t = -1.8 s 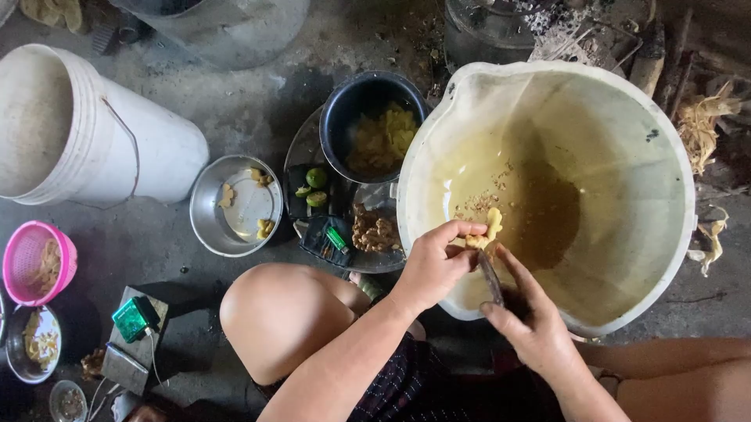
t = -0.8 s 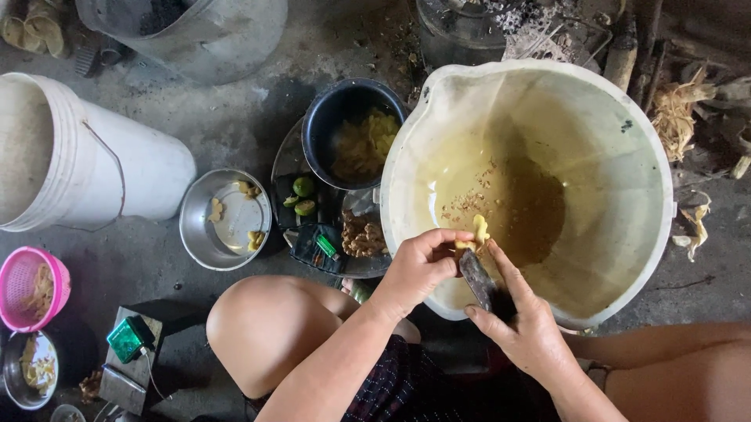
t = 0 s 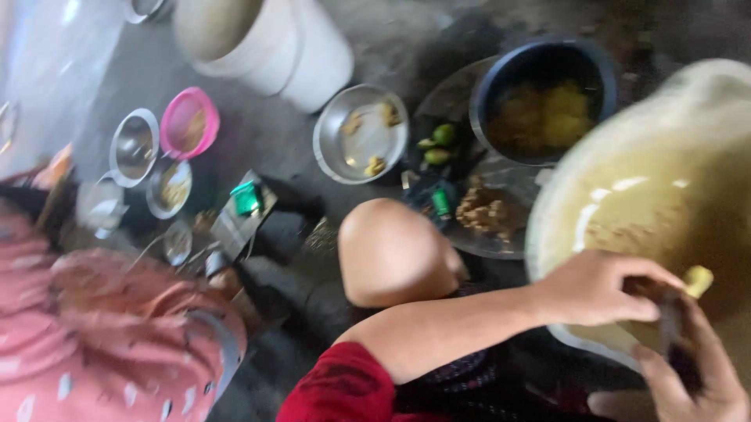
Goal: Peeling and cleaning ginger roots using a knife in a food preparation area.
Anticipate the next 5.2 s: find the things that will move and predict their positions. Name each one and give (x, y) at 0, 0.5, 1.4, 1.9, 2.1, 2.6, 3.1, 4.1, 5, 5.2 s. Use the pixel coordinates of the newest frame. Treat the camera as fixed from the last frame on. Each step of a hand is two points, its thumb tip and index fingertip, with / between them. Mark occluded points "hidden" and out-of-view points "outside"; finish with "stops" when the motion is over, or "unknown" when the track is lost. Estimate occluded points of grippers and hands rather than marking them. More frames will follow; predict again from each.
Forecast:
peeled yellow ginger piece: (695, 282) (683, 278) (660, 269) (667, 284) (663, 281) (661, 280) (673, 294) (650, 297) (649, 297) (644, 298)
large dark-bladed knife: (677, 340) (666, 338) (648, 336) (636, 334) (635, 333) (639, 331) (646, 332) stops
left hand: (652, 312)/(683, 289) (654, 311)/(666, 284) (638, 274)/(652, 265) (627, 293)/(657, 285) (622, 297)/(656, 281) (623, 302)/(652, 281) (642, 315)/(658, 295) (638, 303)/(659, 302) stops

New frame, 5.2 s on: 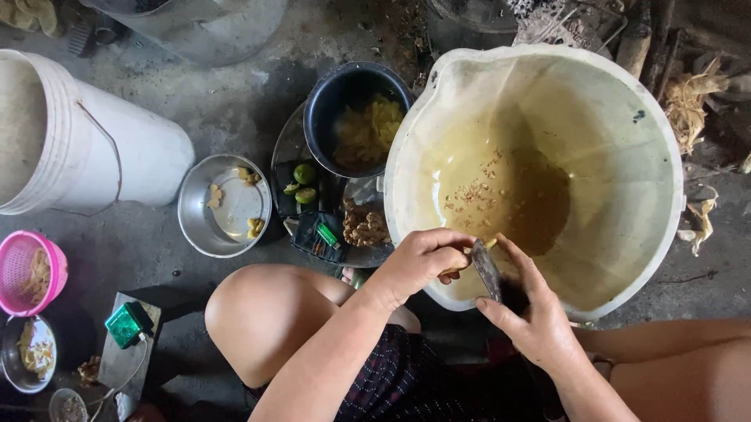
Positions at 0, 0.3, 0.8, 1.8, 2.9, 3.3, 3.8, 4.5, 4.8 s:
peeled yellow ginger piece: (471, 251) (469, 254) (472, 243) (466, 230) (479, 231) (481, 234) (481, 236) (478, 244) (467, 243)
large dark-bladed knife: (489, 275) (491, 276) (489, 277) (518, 268) (495, 276) (494, 276) (500, 276) (518, 274) (573, 298)
left hand: (466, 259)/(481, 250) (459, 253)/(474, 251) (457, 229)/(471, 240) (455, 230)/(465, 226) (468, 258)/(468, 243) (459, 255)/(465, 235) (453, 250)/(465, 237) (459, 252)/(467, 243) (451, 250)/(457, 245)
right hand: (479, 303)/(502, 238) (484, 300)/(502, 241) (483, 301)/(509, 233) (509, 278)/(515, 228) (487, 296)/(493, 240) (487, 294)/(509, 228) (492, 293)/(496, 238) (510, 281)/(511, 230) (551, 208)/(560, 207)

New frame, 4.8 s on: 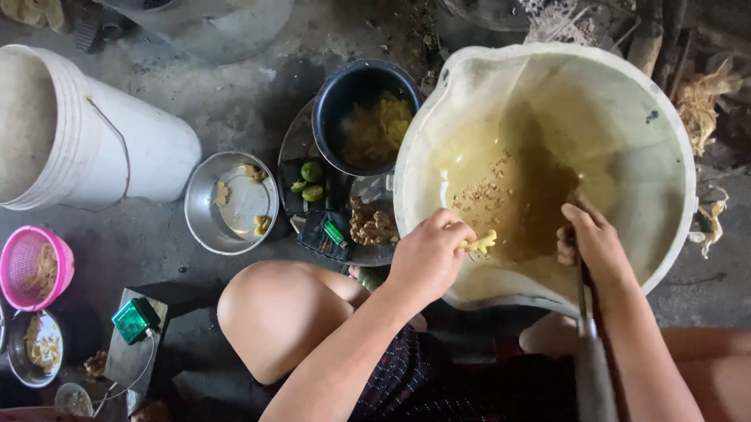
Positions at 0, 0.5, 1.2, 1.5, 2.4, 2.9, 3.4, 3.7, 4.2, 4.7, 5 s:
large dark-bladed knife: (584, 299) (554, 295) (503, 291) (524, 296) (533, 300) (501, 292) (506, 292) (504, 293) (504, 294) (527, 298) (509, 294)
right hand: (563, 208)/(572, 207) (517, 228)/(527, 242) (494, 278)/(497, 227) (510, 275)/(499, 230) (520, 273)/(503, 240) (492, 295)/(495, 237) (496, 294)/(498, 238) (493, 295)/(493, 241) (494, 297)/(495, 243) (512, 293)/(502, 248) (499, 299)/(500, 239)

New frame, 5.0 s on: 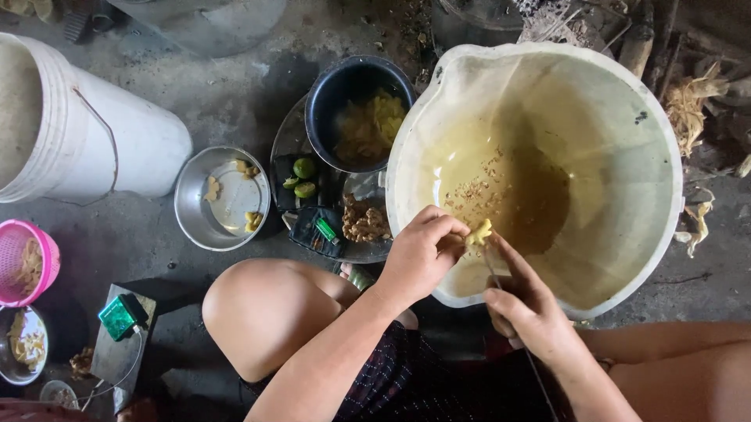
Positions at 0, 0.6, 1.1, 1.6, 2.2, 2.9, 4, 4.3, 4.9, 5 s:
large dark-bladed knife: (499, 288) (506, 290) (500, 292) (504, 290) (522, 297) (529, 296) (507, 289) (520, 286) (504, 287) (504, 287)
left hand: (462, 248)/(467, 235) (456, 245)/(466, 232) (460, 257)/(473, 244) (462, 256)/(470, 244) (461, 251)/(480, 235) (477, 250)/(489, 230) (479, 256)/(482, 233) (481, 259)/(484, 233) (473, 260)/(473, 234) (474, 262)/(474, 234)
right hand: (489, 293)/(491, 234) (495, 291)/(492, 235) (490, 294)/(494, 234) (495, 294)/(496, 234) (520, 297)/(500, 239) (524, 287)/(503, 265) (500, 285)/(507, 223) (510, 279)/(505, 224) (492, 288)/(496, 228) (492, 286)/(494, 229)

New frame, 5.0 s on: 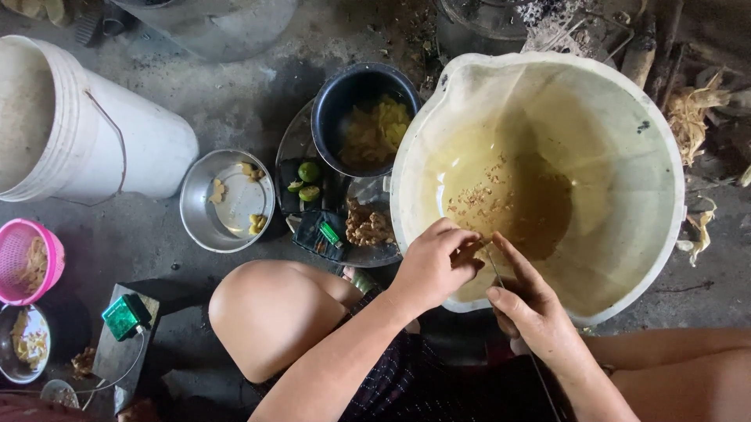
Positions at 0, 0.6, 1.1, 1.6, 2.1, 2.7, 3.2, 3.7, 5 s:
peeled yellow ginger piece: (478, 245) (476, 236) (485, 234) (485, 244) (484, 238) (479, 242) (479, 245) (486, 226) (491, 239)
large dark-bladed knife: (505, 291) (519, 287) (507, 290) (524, 286) (495, 291) (498, 292) (510, 295) (500, 289) (503, 288)
left hand: (475, 266)/(476, 238) (472, 259)/(473, 232) (482, 258)/(478, 239) (479, 258)/(485, 244) (471, 257)/(475, 233) (466, 255)/(478, 237) (472, 258)/(481, 239) (470, 243)/(473, 230) (469, 248)/(480, 242)
right hand: (493, 290)/(495, 233) (511, 290)/(510, 233) (499, 291)/(515, 228) (514, 286)/(513, 230) (487, 300)/(514, 233) (489, 300)/(505, 232) (497, 297)/(500, 237) (491, 295)/(502, 233) (495, 295)/(513, 227)

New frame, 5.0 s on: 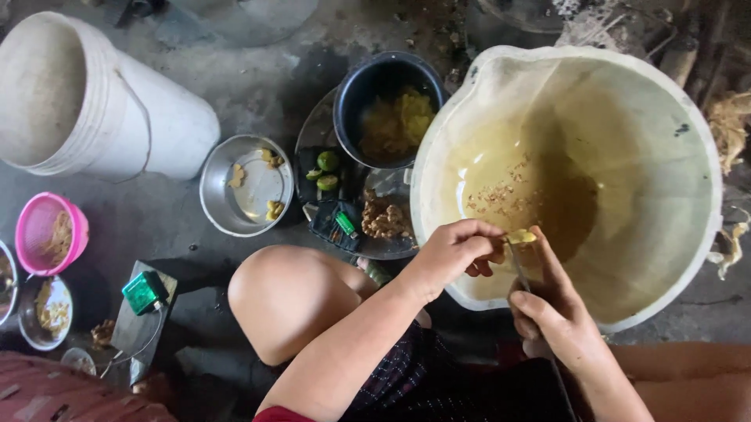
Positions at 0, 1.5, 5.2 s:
peeled yellow ginger piece: (516, 238) (495, 242) hidden
left hand: (493, 246)/(505, 241) (491, 242)/(497, 228) (526, 249)/(527, 237)

